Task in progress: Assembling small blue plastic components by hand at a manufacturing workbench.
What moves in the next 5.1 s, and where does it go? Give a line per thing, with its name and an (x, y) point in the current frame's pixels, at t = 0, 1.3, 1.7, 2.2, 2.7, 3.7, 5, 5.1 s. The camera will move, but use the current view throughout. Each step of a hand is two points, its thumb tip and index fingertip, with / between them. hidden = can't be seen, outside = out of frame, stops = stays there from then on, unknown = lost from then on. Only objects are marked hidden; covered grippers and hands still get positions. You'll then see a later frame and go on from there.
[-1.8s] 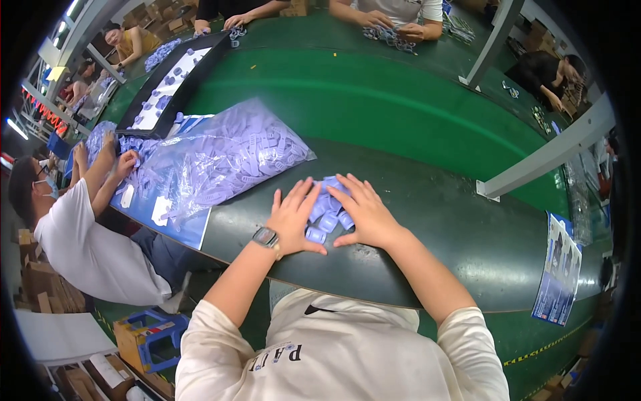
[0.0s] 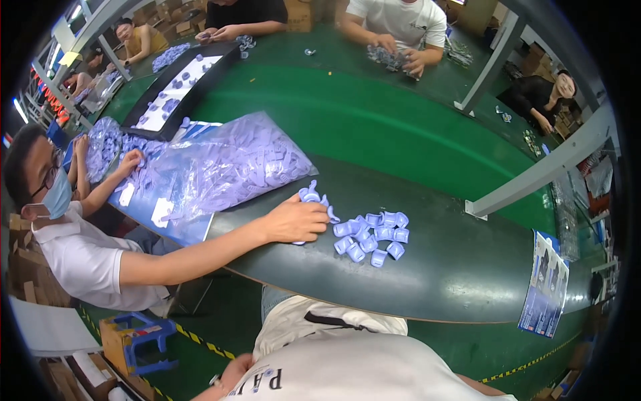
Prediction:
blue plastic bin: hidden hidden hidden hidden hidden (468, 190) (499, 269) (499, 268)
pile of lavender plastic caps: (371, 237) (371, 237) (344, 228) (356, 225) (352, 232) (352, 232) (342, 223) (338, 225)
left hand: (270, 344)/(267, 336) (292, 267)/(292, 236) (323, 259)/(339, 206) (314, 255)/(317, 209) (312, 251)/(311, 207) (316, 260)/(303, 207) (328, 251)/(316, 203) (315, 247)/(302, 204)
right hand: (411, 337)/(404, 337) (398, 289)/(407, 257) (344, 256)/(348, 214) unknown

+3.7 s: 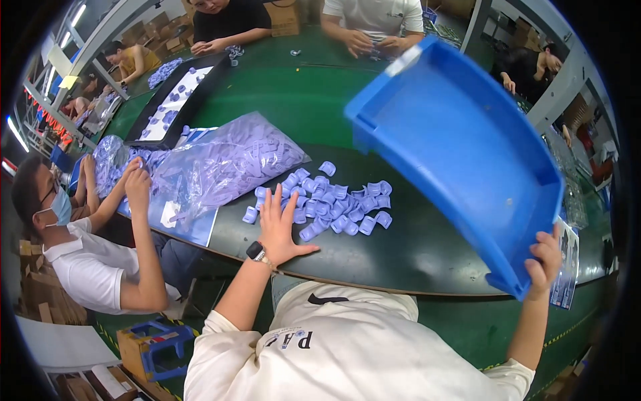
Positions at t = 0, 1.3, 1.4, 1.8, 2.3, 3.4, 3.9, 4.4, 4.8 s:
blue plastic bin: (457, 160) (502, 237) stops
bunch of lavender plastic straps: hidden hidden hidden hidden hidden (181, 177) (166, 154) (414, 187) (411, 190)
left hand: (314, 245)/(295, 193) (325, 234)/(307, 189) (311, 231)/(294, 191) (303, 243)/(298, 225) (184, 199)/(182, 191) (181, 180)/(182, 173) (159, 157)/(159, 147) (402, 184)/(414, 175) (405, 198)/(417, 174)
right hand: (520, 264)/(530, 262) (475, 272)/(482, 252) (475, 272)/(484, 253) (397, 238)/(388, 230) (400, 197)/(401, 180) (402, 198)/(400, 183) (401, 197)/(399, 186) (449, 179)/(438, 171) (431, 181)/(429, 179)

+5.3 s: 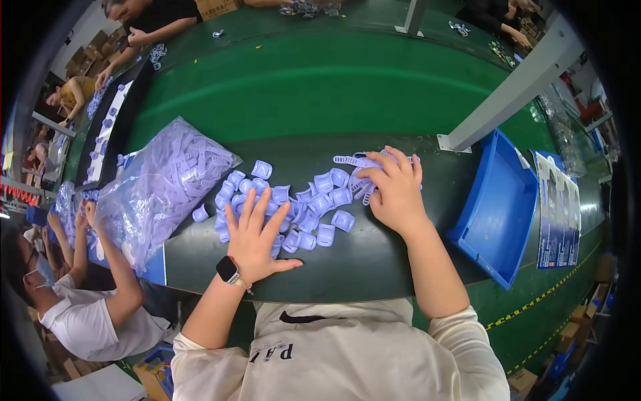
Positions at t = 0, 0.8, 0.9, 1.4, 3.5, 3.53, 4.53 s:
pile of lavender plastic caps: (280, 208) (279, 197) (278, 198) (254, 199) stops
bunch of lavender plastic straps: (367, 175) (355, 178) (352, 180) (352, 179) (364, 163) stops
lavender slotted plastic cap: (306, 241) (306, 241) (306, 241) (306, 243) (285, 167) (289, 169) (315, 180)
lavender slotted plastic strap: hidden hidden hidden hidden (371, 164) (367, 163) (342, 185)
left hand: (297, 263)/(286, 205) (306, 254)/(295, 230) (305, 256)/(296, 232) (307, 258)/(303, 236) (290, 177)/(308, 157) (296, 180)/(309, 159) (313, 184)/(320, 164)
right hand: (378, 188)/(364, 176) (372, 179)/(374, 171) (373, 179)/(372, 170) (391, 175)/(381, 166) (373, 171)/(365, 172) (371, 173)/(363, 174) (347, 199)/(348, 160)

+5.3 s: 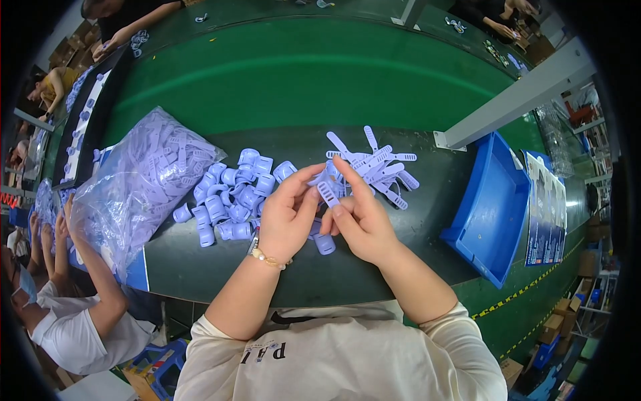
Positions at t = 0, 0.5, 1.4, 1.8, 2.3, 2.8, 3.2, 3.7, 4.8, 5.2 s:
lavender slotted plastic cap: (320, 179) (321, 180) (322, 182) (326, 187) (324, 184) (325, 186) (330, 185) (334, 186) (321, 191) (334, 202)
lavender slotted plastic strap: (329, 193) (329, 191) (335, 190) (335, 193) (335, 191) (334, 191) (336, 190) (339, 190) (333, 198) (341, 197)
left hand: (316, 190)/(320, 167) (315, 192)/(321, 168) (319, 194)/(324, 172) (318, 194)/(317, 160) (320, 195)/(315, 160) (321, 193)/(323, 172) (322, 196)/(329, 174) (321, 198)/(335, 176) (314, 192)/(340, 184) (326, 194)/(346, 207)
right hand: (336, 211)/(336, 160) (337, 207)/(336, 158) (343, 200)/(343, 153) (339, 200)/(340, 154) (340, 198)/(348, 151) (336, 201)/(341, 156) (340, 199)/(347, 155) (339, 200)/(338, 161) (333, 207)/(340, 204) (348, 190)/(350, 191)

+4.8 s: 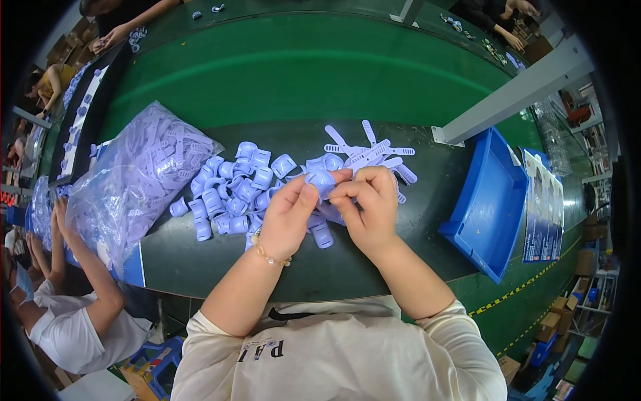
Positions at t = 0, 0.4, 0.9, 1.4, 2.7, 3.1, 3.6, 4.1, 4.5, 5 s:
lavender slotted plastic cap: (319, 183) (332, 195) (341, 208) (342, 209) (323, 185) (324, 186) (326, 191) (324, 185) stops
lavender slotted plastic strap: (332, 190) (340, 189) (342, 189) (348, 188) (326, 186) stops
left hand: (312, 184)/(338, 177) (324, 187)/(344, 200) (334, 202)/(342, 219) (334, 204)/(342, 218) (323, 197)/(321, 188) (326, 196)/(324, 185) (330, 199)/(327, 197) (321, 195)/(317, 198) (320, 195)/(317, 196) (319, 193)/(322, 181)
right hand: (331, 200)/(339, 197) (347, 183)/(348, 184) (349, 179)/(350, 176) (355, 174)/(357, 171) (337, 193)/(342, 187) (336, 194)/(341, 180) (338, 191)/(341, 181) (334, 198)/(336, 192) (332, 202)/(332, 198) (333, 197)/(334, 192)

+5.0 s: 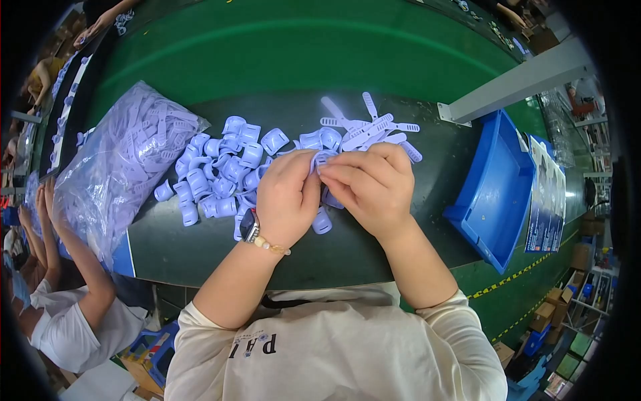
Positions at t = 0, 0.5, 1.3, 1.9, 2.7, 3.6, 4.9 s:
lavender slotted plastic cap: (322, 161) (325, 163) (328, 178) (340, 193) (336, 160) (321, 160) (332, 163)
lavender slotted plastic strap: (322, 163) (324, 166) (340, 170) (354, 171) (347, 168) (331, 180) (334, 163)
left hand: (314, 170)/(319, 157) (314, 175)/(324, 159) (319, 184)/(329, 171) (322, 190)/(336, 184) (319, 179)/(326, 180) (311, 165)/(311, 159) (325, 173)/(325, 164)
right hand: (331, 176)/(332, 170) (334, 175)/(340, 166) (344, 174)/(346, 172) (358, 145)/(352, 156) (345, 174)/(346, 163) (335, 180)/(338, 175) (334, 164)/(340, 158)

